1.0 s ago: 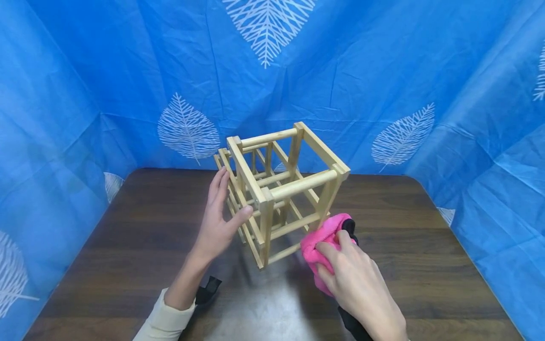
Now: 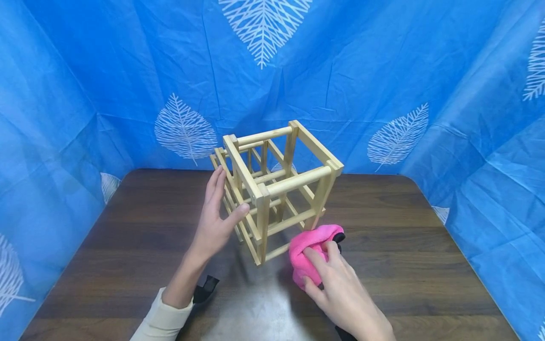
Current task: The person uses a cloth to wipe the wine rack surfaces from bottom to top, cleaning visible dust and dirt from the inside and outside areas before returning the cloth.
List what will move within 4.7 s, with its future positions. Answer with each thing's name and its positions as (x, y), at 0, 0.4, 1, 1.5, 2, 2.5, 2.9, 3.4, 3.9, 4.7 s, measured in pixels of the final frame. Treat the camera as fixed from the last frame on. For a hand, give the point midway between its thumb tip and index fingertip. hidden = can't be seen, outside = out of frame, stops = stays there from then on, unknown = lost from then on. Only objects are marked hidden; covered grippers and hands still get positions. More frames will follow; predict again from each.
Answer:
pink cloth with black trim: (313, 251) (286, 263) (291, 257) (321, 237) (299, 226) (289, 237) (306, 233) (345, 228) (347, 195) (304, 213)
right hand: (304, 267) (277, 288) (295, 271) (328, 245) (290, 240) (281, 253) (303, 249) (353, 235) (339, 205) (290, 239)

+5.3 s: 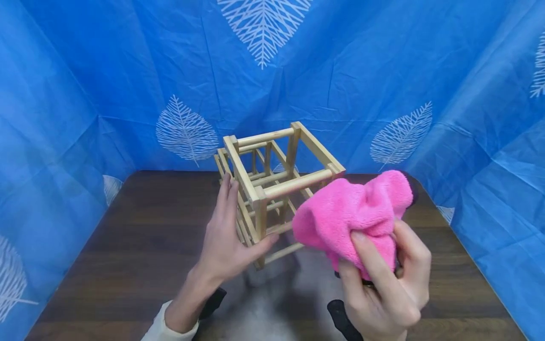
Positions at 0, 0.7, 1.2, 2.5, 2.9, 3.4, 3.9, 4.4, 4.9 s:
wooden wine rack: (272, 191) (263, 201) (248, 185) (248, 195) (250, 191) (252, 185) stops
pink cloth with black trim: (354, 220) (376, 212) (381, 210) (356, 206) (357, 207) (351, 205) (332, 200) (320, 202) (309, 201)
left hand: (259, 205) (230, 200) (205, 182) (209, 212) (208, 200) (204, 180) (205, 178) (206, 182) (211, 189)
right hand: (356, 243) (387, 220) (392, 216) (360, 211) (358, 210) (353, 206) (330, 202) (312, 207) (299, 209)

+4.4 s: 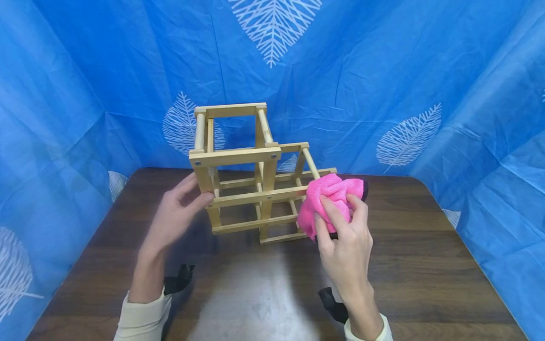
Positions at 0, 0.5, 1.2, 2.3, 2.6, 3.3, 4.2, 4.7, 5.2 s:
pink cloth with black trim: (329, 204) (317, 203) (302, 203) (331, 201) (326, 202) (272, 203) (264, 203) (299, 204) hidden
right hand: (320, 209) (308, 210) (291, 214) (324, 204) (313, 207) (254, 217) (254, 217) (291, 213) unknown

